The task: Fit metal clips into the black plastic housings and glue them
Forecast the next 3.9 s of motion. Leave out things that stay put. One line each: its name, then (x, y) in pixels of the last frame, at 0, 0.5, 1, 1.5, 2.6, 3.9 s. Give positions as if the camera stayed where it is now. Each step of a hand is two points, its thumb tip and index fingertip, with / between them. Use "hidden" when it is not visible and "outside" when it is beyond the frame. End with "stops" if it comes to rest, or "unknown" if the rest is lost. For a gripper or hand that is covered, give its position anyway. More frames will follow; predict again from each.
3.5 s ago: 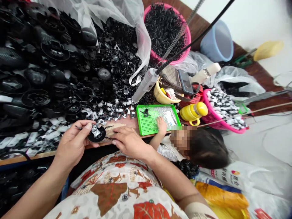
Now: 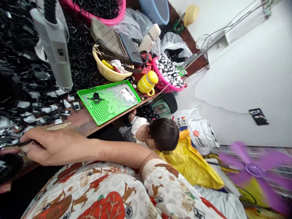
round black plastic housing: hidden hidden (8, 163) (7, 162) (29, 160) (39, 148)
small black plastic insert: (96, 98) (96, 98) (96, 98) (96, 98) (104, 93) (41, 143)

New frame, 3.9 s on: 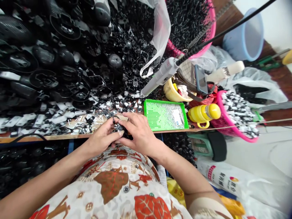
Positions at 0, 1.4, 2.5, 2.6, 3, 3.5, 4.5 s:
round black plastic housing: (119, 128) (113, 130) (113, 130) (111, 131) (113, 130) (114, 131) (110, 128)
small black plastic insert: (120, 126) (112, 123) (113, 127) (112, 129) (114, 128) (115, 129) (109, 123)
left hand: (125, 130)/(123, 126) (115, 127)/(115, 120) (113, 134)/(119, 119) (113, 135)/(120, 121) (117, 134)/(121, 125) (119, 135)/(121, 127) (112, 126)/(114, 120)
right hand: (117, 140)/(116, 121) (125, 132)/(122, 121) (117, 138)/(116, 130) (116, 137)/(114, 132) (122, 126)/(123, 126) (119, 123)/(126, 128) (123, 129)/(120, 126)

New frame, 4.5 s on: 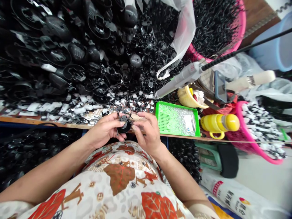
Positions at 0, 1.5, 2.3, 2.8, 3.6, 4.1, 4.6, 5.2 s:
round black plastic housing: (124, 125) (125, 135) (124, 119) (118, 119) (131, 132) (130, 127) (127, 126) (128, 128)
small black plastic insert: (123, 120) hidden (123, 114) (118, 116) hidden hidden hidden hidden
left hand: (126, 123)/(127, 118) (129, 139)/(133, 131) (127, 119)/(125, 113) (123, 121)/(120, 110) (133, 133)/(136, 124) (135, 131)/(136, 123) (128, 130)/(135, 116) (132, 133)/(134, 124)
right hand: (135, 128)/(134, 125) (132, 134)/(131, 134) (147, 121)/(143, 119) (137, 125)/(134, 123) (136, 121)/(135, 122) (141, 118)/(141, 124) (128, 135)/(130, 130) (134, 128)/(134, 129)

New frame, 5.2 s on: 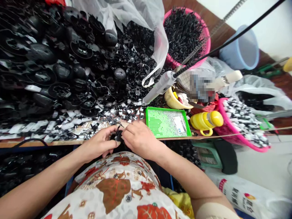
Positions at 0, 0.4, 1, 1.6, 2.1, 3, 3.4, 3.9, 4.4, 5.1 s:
round black plastic housing: (118, 137) (119, 124) (116, 128) (123, 131) (121, 133) (138, 135) (142, 130) (143, 131) (142, 130) (145, 136)
gray electric screwdriver: (159, 88) (159, 88) (159, 88) (159, 88) (159, 88) (183, 101) (185, 112) (197, 116) (183, 115) (188, 119)
left hand: (122, 142)/(124, 132) (122, 127)/(120, 119) (117, 125)/(118, 122) (123, 136)/(122, 114) (124, 137)/(123, 119) (144, 132)/(137, 127) (150, 129)/(141, 124) (150, 129)/(141, 124) (149, 128)/(141, 125) (149, 125)/(143, 128)
right hand: (124, 137)/(125, 137) (129, 126)/(126, 131) (155, 116)/(153, 119) (134, 137)/(131, 134) (140, 133)/(138, 127) (169, 109)/(171, 101) (170, 113)/(172, 110) (177, 115)/(178, 108) (160, 118)/(159, 114) (168, 120)/(170, 116)

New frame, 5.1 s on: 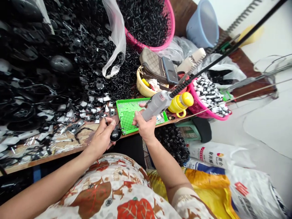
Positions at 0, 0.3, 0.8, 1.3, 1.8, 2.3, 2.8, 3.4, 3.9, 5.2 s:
round black plastic housing: (115, 133) (115, 133) (116, 133) (116, 136) (116, 135) (114, 129) (116, 130) (91, 154) hidden hidden
gray electric screwdriver: (155, 106) (153, 107) (161, 101) (154, 97) (154, 104) (153, 106) (155, 100) (131, 112) (135, 95) (125, 88)
left hand: (117, 121)/(113, 125) (118, 121)/(114, 125) (118, 122)/(115, 126) (118, 124)/(117, 127) (118, 122)/(116, 126) (124, 130)/(116, 125) (125, 133)/(118, 124) (93, 165)/(94, 149) (22, 213)/(29, 193) (71, 132)/(66, 129)
right hand: (136, 111)/(139, 106) (134, 112)/(138, 106) (131, 106)/(130, 101) (131, 104)/(132, 100) (135, 110)/(138, 107) (135, 111)/(139, 106) (125, 106)/(128, 99) (125, 102)/(128, 99) (111, 105)/(120, 96) (109, 104)/(122, 91)

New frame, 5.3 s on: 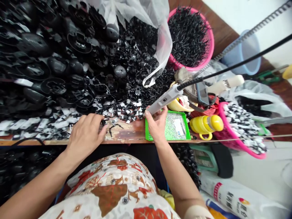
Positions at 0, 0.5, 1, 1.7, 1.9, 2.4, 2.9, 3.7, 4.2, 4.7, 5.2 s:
gray electric screwdriver: (164, 100) (165, 89) stops
small black and white clip: hidden (85, 123) (76, 129) (106, 134) (111, 135) (110, 134) (115, 131) (112, 131) (111, 135) (109, 133) (117, 129)
curved black plastic lever: (115, 126) (115, 126) (116, 128) (117, 130) (116, 131) (119, 128) (121, 128) (117, 131) (115, 134) (113, 137) (118, 122)
left hand: (106, 125)/(103, 120) (91, 125)/(87, 116) (79, 133)/(79, 119) (105, 139)/(109, 129) (109, 139)/(115, 131) (110, 138)/(114, 130) (116, 135)/(117, 128) (113, 136)/(112, 129) (113, 138)/(116, 132) (112, 136)/(114, 131) (58, 95)/(64, 73)
right hand: (146, 111)/(159, 101) (125, 129)/(122, 128) (102, 130)/(104, 123) (117, 128)/(117, 131) (116, 131)/(116, 133) (126, 129)/(125, 130) (124, 127)/(124, 125) (121, 129)/(121, 133) (115, 137)/(111, 137) (115, 136)/(109, 132) (118, 134)/(120, 126)

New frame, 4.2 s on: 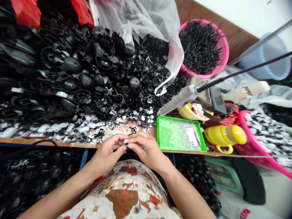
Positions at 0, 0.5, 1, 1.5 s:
small black and white clip: (125, 142) (124, 140) (131, 137) (129, 147)
curved black plastic lever: (128, 141) (126, 144) (131, 130) hidden
left hand: (126, 145)/(129, 139) (126, 143)/(127, 138) (85, 105)/(91, 87) (131, 151)/(131, 135)
right hand: (129, 144)/(126, 144) (129, 143)/(124, 139) (132, 141)/(134, 134) (129, 154)/(133, 143)

